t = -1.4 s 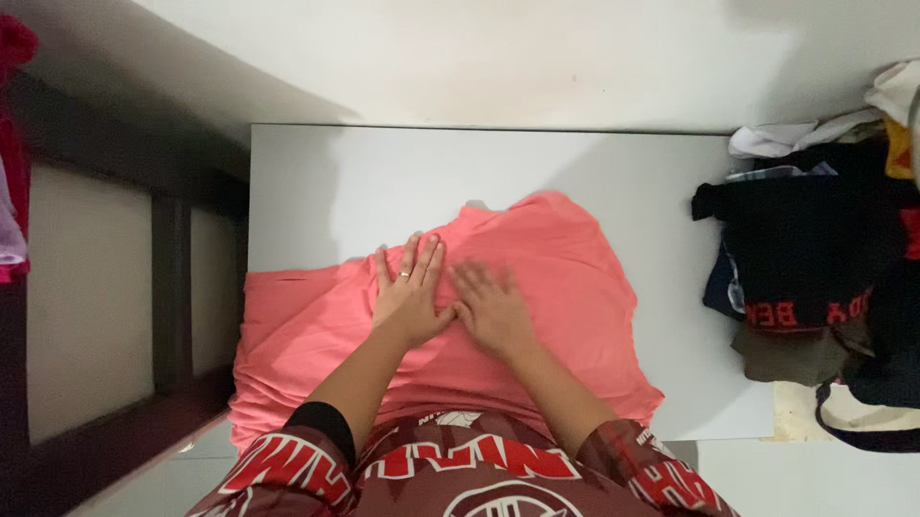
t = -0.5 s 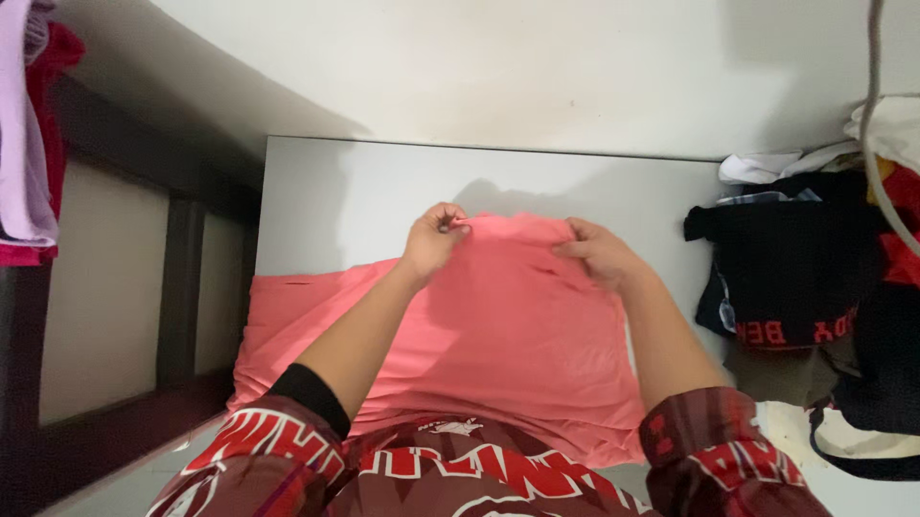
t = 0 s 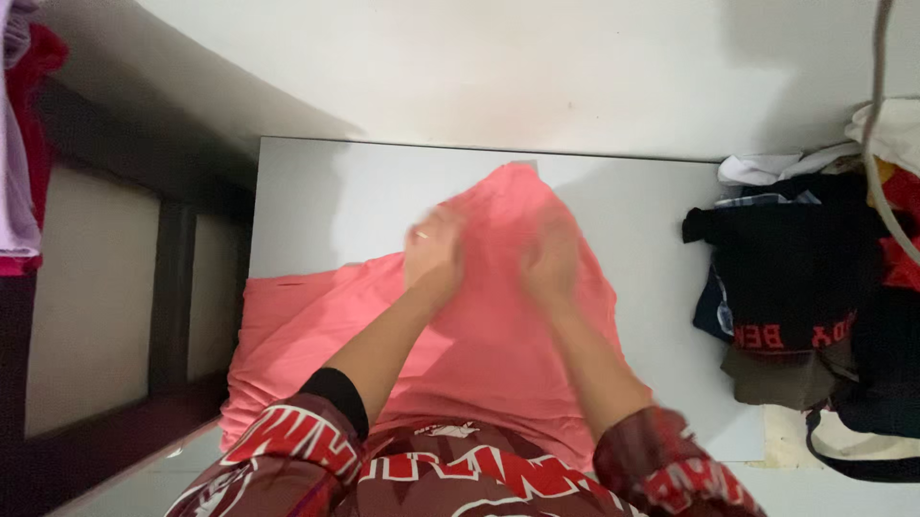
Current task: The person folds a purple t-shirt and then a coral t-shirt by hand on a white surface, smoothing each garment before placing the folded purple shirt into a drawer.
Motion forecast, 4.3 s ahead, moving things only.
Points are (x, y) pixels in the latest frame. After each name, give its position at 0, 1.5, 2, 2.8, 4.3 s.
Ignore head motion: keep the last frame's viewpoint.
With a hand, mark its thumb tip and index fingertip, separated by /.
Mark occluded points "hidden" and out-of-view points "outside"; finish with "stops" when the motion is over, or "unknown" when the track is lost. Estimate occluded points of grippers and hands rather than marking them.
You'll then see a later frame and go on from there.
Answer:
left hand: (457, 244)/(461, 215) (450, 314)/(443, 254) (455, 291)/(440, 244) (456, 345)/(432, 258) (452, 348)/(431, 263)
right hand: (527, 239)/(548, 207) (532, 294)/(568, 242) (582, 276)/(584, 249) (486, 255)/(483, 226) (487, 251)/(477, 220)

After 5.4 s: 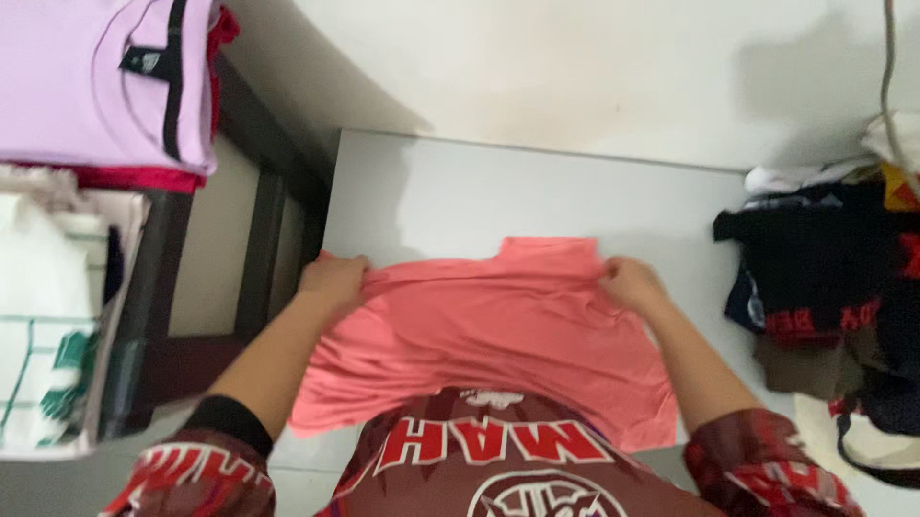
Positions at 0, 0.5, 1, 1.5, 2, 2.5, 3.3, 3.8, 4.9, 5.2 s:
coral t-shirt: (486, 342) (486, 234) (496, 165) (481, 232) (476, 229) (479, 233) (476, 231) (483, 237) (481, 245) (483, 247)
left hand: (381, 287)/(358, 278) (322, 133)/(327, 115) (325, 222)/(331, 206) (346, 304)/(337, 294) (351, 265)/(344, 264) (374, 243)/(386, 248) (297, 263)/(295, 249) (300, 294)/(291, 272) (457, 348)/(474, 317) (520, 379)/(547, 366)
right hand: (603, 278)/(604, 266) (771, 132)/(776, 88) (765, 225)/(765, 224) (616, 312)/(621, 291) (638, 323)/(638, 309) (620, 311)/(618, 292) (648, 341)/(640, 325) (652, 373)/(646, 361) (625, 374)/(638, 365) (621, 389)/(642, 357)

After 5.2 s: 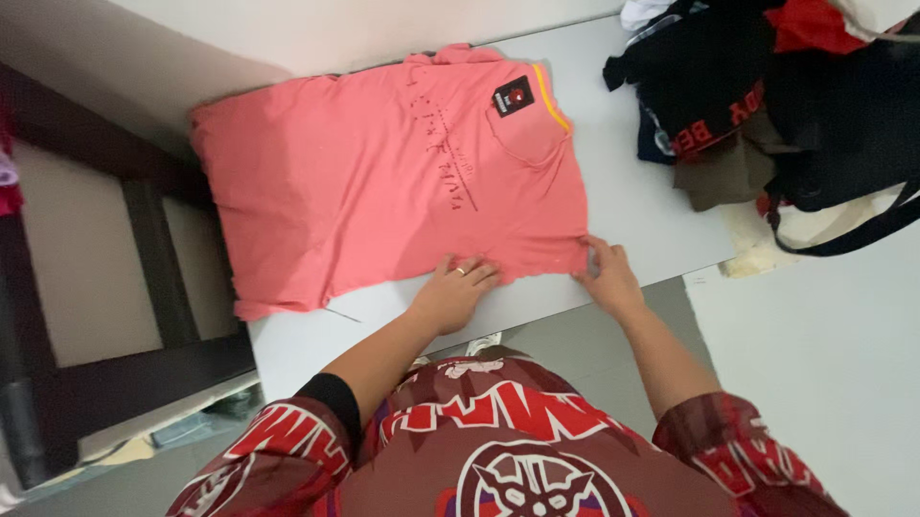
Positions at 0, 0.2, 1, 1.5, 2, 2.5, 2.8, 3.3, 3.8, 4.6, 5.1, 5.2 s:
coral t-shirt: (395, 180) (403, 175) (405, 172) (406, 174) (406, 180) (391, 195) (390, 193) (394, 204) (401, 193) (411, 199) (413, 220) (414, 220)
left hand: (471, 297)/(494, 277) (475, 299)/(493, 283) (507, 279)/(480, 229) (509, 293)/(481, 240) (506, 299)/(478, 246) (544, 242)/(534, 204) (546, 253)/(518, 193) (547, 267)/(509, 198) (529, 261)/(500, 206) (422, 278)/(367, 250) (429, 258)/(387, 243) (439, 239)/(394, 213)
right hand: (574, 277)/(587, 240) (584, 278)/(594, 240) (576, 227)/(600, 193) (557, 205)/(563, 172) (553, 220)/(550, 191) (565, 252)/(583, 203) (567, 250)/(586, 202) (571, 215)/(577, 183) (549, 228)/(558, 184) (521, 232)/(526, 188) (517, 223)/(513, 198) (484, 210)/(483, 179)

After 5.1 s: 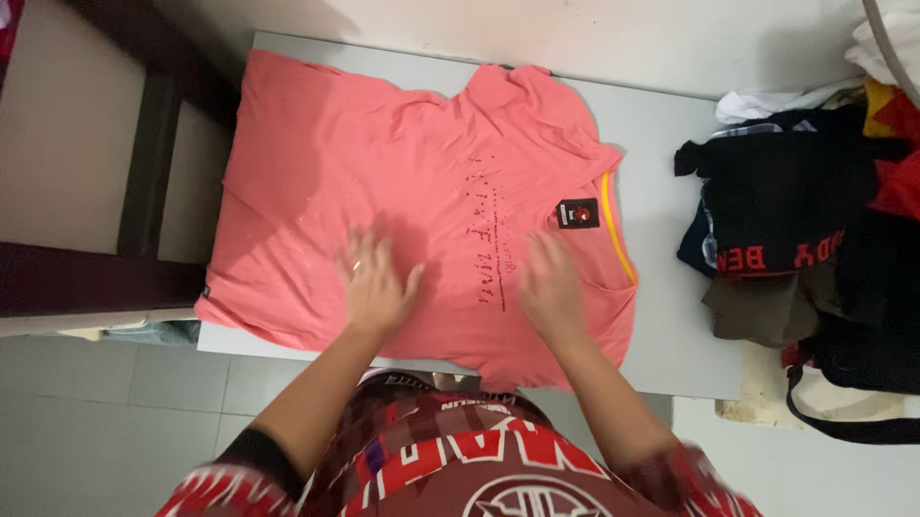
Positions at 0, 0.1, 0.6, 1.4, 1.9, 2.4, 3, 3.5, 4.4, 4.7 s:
coral t-shirt: (420, 223) (421, 223) (426, 225) (424, 221) (420, 220) (418, 219) (432, 223) (441, 241) (452, 248) (454, 250)
left hand: (422, 267)/(385, 235) (438, 252)/(403, 208) (438, 260)/(408, 207) (435, 256)/(403, 204) (422, 249)/(400, 202) (410, 240)/(395, 202) (391, 246)/(368, 204) (339, 326)/(305, 275) (399, 261)/(377, 210) (399, 263)/(378, 213)
right hand: (524, 267)/(530, 239) (496, 241)/(507, 209) (523, 231)/(539, 200) (545, 281)/(561, 244) (511, 320)/(508, 285) (536, 345)/(535, 313) (533, 338)/(547, 300) (569, 369)/(650, 329) (531, 266)/(545, 233) (519, 258)/(525, 226)

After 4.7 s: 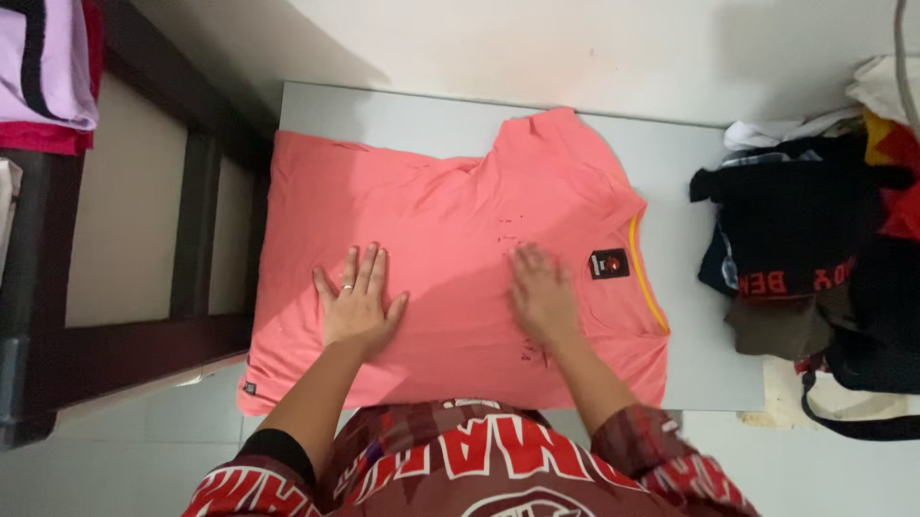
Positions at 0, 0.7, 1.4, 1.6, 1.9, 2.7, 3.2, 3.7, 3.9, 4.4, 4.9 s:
coral t-shirt: (454, 280) (439, 284) (441, 280) (441, 282) (439, 282) (445, 287) (443, 285) (443, 286) (444, 297) (447, 304) (442, 312)
left hand: (402, 296)/(380, 250) (411, 249)/(395, 210) (416, 246)/(398, 205) (414, 248)/(397, 206) (412, 249)/(393, 206) (419, 254)/(399, 209) (429, 224)/(422, 187) (368, 202)/(351, 163) (312, 218)/(280, 186) (236, 258)/(251, 279) (315, 240)/(311, 217)
right hand: (516, 284)/(520, 252) (575, 226)/(577, 207) (599, 203)/(629, 179) (523, 231)/(530, 199) (586, 220)/(595, 200) (547, 257)/(546, 234) (581, 229)/(594, 201) (575, 222)/(596, 194) (586, 247)/(613, 220) (594, 295)/(627, 267) (514, 249)/(517, 214)

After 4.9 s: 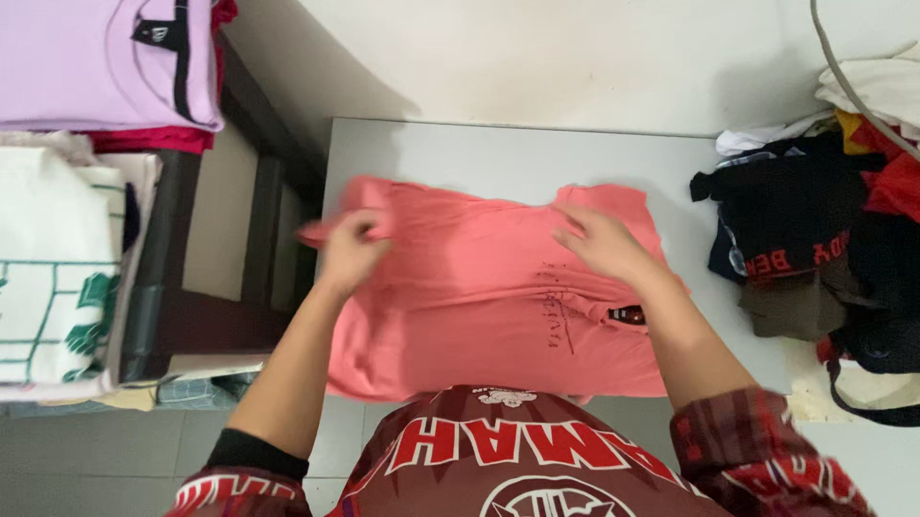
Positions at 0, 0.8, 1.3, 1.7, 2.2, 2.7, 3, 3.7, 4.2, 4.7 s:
coral t-shirt: (496, 294) (565, 278) (626, 314) (624, 261) (492, 265) (495, 303) (485, 264) (540, 274) (593, 241) (491, 202)
left hand: (385, 238)/(382, 219) (494, 278)/(478, 269) (565, 409)/(555, 403) (473, 183)/(472, 178) (373, 208)/(382, 179) (338, 257)/(332, 233) (333, 191)/(327, 169) (566, 216)/(595, 127) (405, 283)/(399, 266) (319, 102)/(311, 71)
right hand: (557, 235)/(556, 207) (643, 208)/(636, 192) (739, 275)/(739, 264) (840, 209)/(856, 198) (594, 237)/(593, 233) (607, 308)/(592, 302) (716, 213)/(721, 210) (650, 166)/(650, 148) (761, 159)/(759, 148) (828, 164)/(831, 155)

